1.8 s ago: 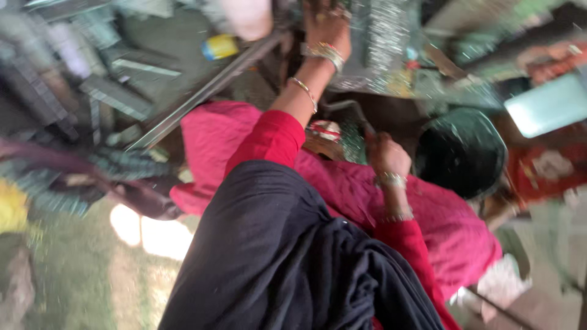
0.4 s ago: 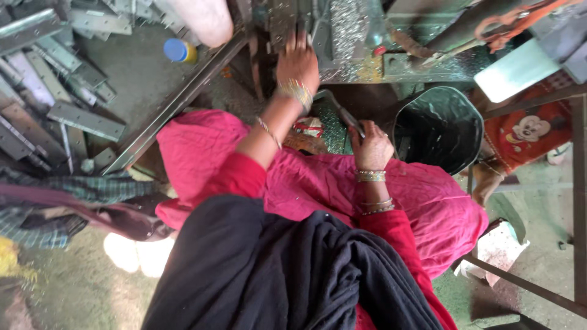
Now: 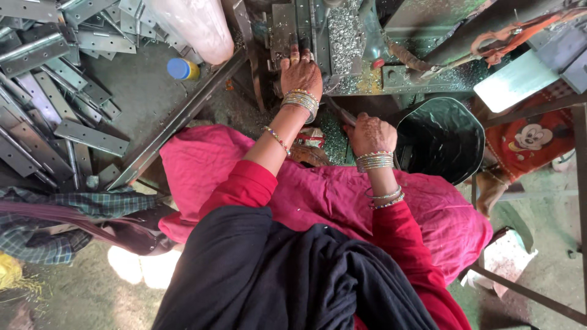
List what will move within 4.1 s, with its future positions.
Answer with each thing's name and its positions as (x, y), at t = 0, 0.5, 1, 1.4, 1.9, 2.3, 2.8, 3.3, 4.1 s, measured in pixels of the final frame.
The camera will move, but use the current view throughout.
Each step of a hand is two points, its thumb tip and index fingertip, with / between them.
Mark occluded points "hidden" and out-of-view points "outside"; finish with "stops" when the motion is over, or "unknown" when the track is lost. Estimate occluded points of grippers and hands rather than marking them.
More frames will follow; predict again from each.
bent metal lever handle: (341, 112) (342, 104) (342, 104) (342, 102) (341, 100) (340, 103) (349, 101) (345, 106) (340, 110)
steel hinge: (310, 32) (312, 28) (311, 26) (312, 19) (312, 12) (317, 4) (326, 31) (314, 62) (309, 30)
left hand: (312, 65)/(309, 56) (311, 65)/(307, 58) (311, 62)/(307, 56) (310, 54)/(309, 46) (307, 26)/(304, 20) (307, 27)/(310, 6) (323, 60)/(325, 47) (314, 85)/(311, 79) (312, 59)/(305, 54)
right hand: (345, 128)/(363, 128) (343, 121)/(365, 125) (342, 123)/(364, 127) (343, 117)/(365, 121) (345, 117)/(366, 122) (345, 118)/(364, 122) (362, 78)/(372, 91) (356, 90)/(369, 102) (357, 117)/(368, 130)

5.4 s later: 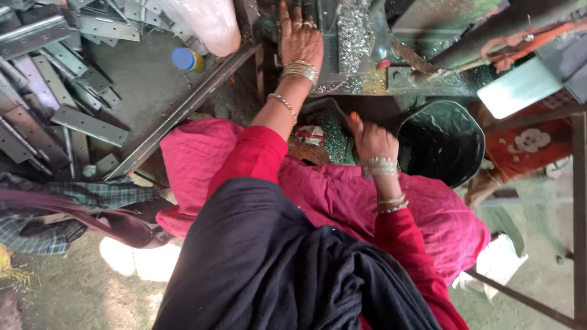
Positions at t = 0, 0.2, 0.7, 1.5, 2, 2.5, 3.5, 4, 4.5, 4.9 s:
bent metal lever handle: (341, 114) (342, 109) (339, 120) (335, 124) (364, 136) (341, 125) (346, 107) (345, 98) (343, 95) (344, 112)
steel hinge: (318, 16) (316, 13) (271, 65) hidden hidden hidden hidden hidden hidden hidden
steel hinge: hidden hidden hidden (149, 94) (336, 100) (322, 62) (324, 38) (319, 35) stops
left hand: (309, 27)/(305, 26) (307, 24)/(304, 22) (269, 74)/(260, 51) (155, 109)/(148, 96) (328, 116)/(331, 102) (310, 78)/(311, 54) (324, 55)/(318, 43) (321, 61)/(313, 58) (319, 63)/(313, 66) (319, 62)/(313, 64)
right hand: (353, 117)/(364, 130) (354, 117)/(367, 131) (350, 134)/(363, 132) (347, 133)/(358, 124) (333, 131)/(346, 106) (345, 138)/(358, 132) (348, 123)/(368, 126) (346, 114)/(368, 118) (346, 107)/(370, 111) (346, 119)/(366, 124)

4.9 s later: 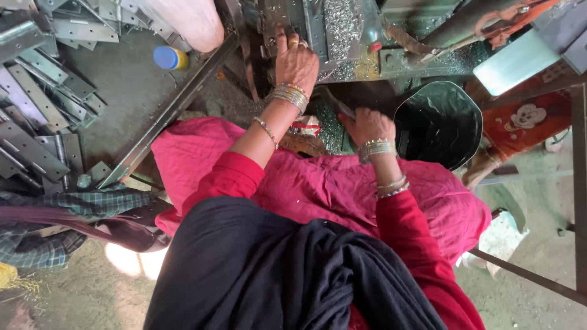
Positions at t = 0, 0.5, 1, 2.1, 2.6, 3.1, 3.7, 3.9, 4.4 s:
bent metal lever handle: (338, 104) (338, 100) (337, 97) (336, 85) (336, 96) (333, 87) (332, 92) (335, 100) (345, 84)
steel hinge: (308, 27) (309, 25) (310, 25) (307, 11) (307, 19) (307, 28) (308, 19) (307, 11) (313, 54)
left hand: (310, 52)/(304, 55) (312, 51)/(305, 52) (312, 43)/(306, 41) (297, 10)/(296, 11) unknown
right hand: (339, 110)/(360, 115) (340, 107)/(361, 112) (338, 100)/(361, 107) (340, 100)/(363, 105) (335, 106)/(355, 117) (337, 97)/(362, 104) (339, 102)/(360, 114) (337, 108)/(353, 119) (349, 53)/(366, 66)

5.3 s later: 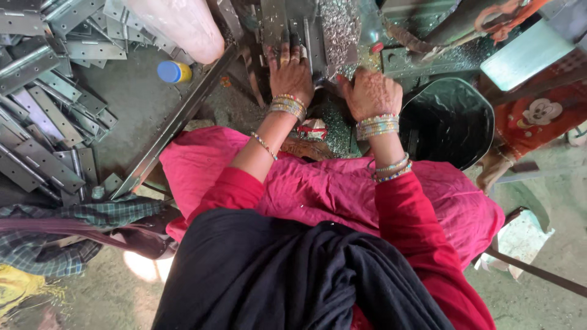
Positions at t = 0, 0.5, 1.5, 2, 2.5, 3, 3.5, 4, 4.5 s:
bent metal lever handle: (330, 86) (337, 109) (331, 107) (333, 100) (331, 102) (341, 115) (345, 112) (341, 115) (340, 117)
steel hinge: (309, 48) (305, 42) (299, 27) (300, 18) (283, 8) (90, 123) hidden hidden hidden
steel hinge: hidden hidden hidden hidden hidden hidden hidden (81, 113) (139, 101)
left hand: (309, 73)/(303, 58) (301, 61)/(298, 54) (302, 53)/(298, 55) (294, 30)/(291, 32) (289, 29)/(290, 14) (125, 132)/(94, 121) (86, 120)/(67, 115) (62, 121)/(57, 119) (141, 104)/(139, 107)
right hand: (341, 79)/(362, 87) (339, 113)/(358, 124) (343, 109)/(356, 122) (343, 105)/(357, 118) (345, 119)/(357, 125) (352, 127)/(363, 125) (352, 129)/(367, 123) (349, 135)/(364, 132) (345, 136)/(362, 135)

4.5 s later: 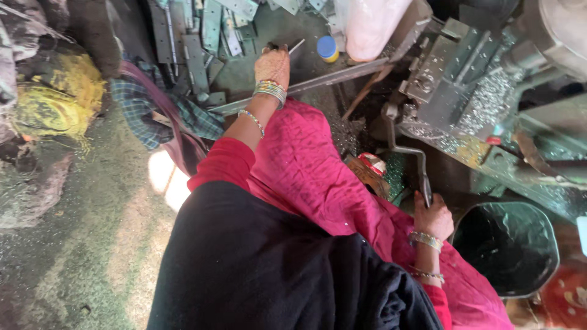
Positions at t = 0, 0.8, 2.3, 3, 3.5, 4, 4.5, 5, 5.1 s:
bent metal lever handle: (424, 176) (433, 180) (435, 173) (447, 163) (442, 167) (443, 168) (443, 170) (441, 170) (429, 184)
steel hinge: (283, 50) (291, 62) (452, 90) (464, 85) stops
left hand: (283, 54)/(279, 55) (277, 67)/(278, 51) (437, 115)/(441, 106) (443, 112)/(442, 104) (446, 112)/(443, 105) (441, 119)/(433, 116) stops
right hand: (417, 194)/(430, 204) (439, 195)/(446, 193) (429, 188)/(444, 197) (442, 179)/(460, 194) (436, 182)/(454, 199) (438, 180)/(454, 199) (434, 184)/(448, 202) (433, 186)/(446, 202) (424, 194)/(436, 208)

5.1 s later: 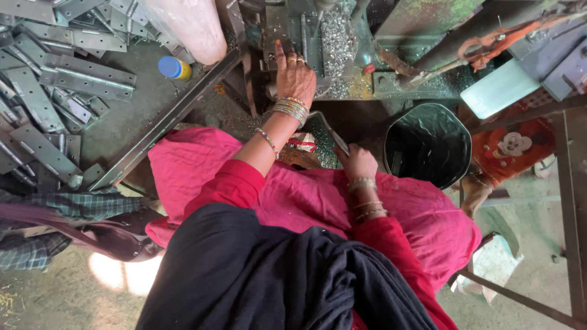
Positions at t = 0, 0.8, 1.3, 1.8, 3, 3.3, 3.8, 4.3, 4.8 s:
bent metal lever handle: (334, 134) (330, 117) (329, 113) (339, 110) (333, 124) (333, 121) (332, 134) (330, 141) (330, 136)
steel hinge: (305, 40) (300, 26) (301, 13) (324, 40) (306, 57) (307, 54) (306, 57) (300, 52) (303, 45)
left hand: (306, 73)/(300, 73) (295, 44)/(292, 47) (298, 50)/(295, 30) (326, 71)/(322, 46) (299, 84)/(297, 73) (300, 81)/(298, 71) (299, 80)/(297, 72) (301, 74)/(297, 69) (300, 64)/(299, 58)
right hand: (334, 145)/(351, 150) (332, 133)/(352, 139) (337, 122)/(355, 129) (353, 94)/(365, 103) (338, 129)/(352, 141) (341, 129)/(355, 143) (340, 139)/(351, 154) (333, 146)/(346, 158) (333, 142)/(350, 154)

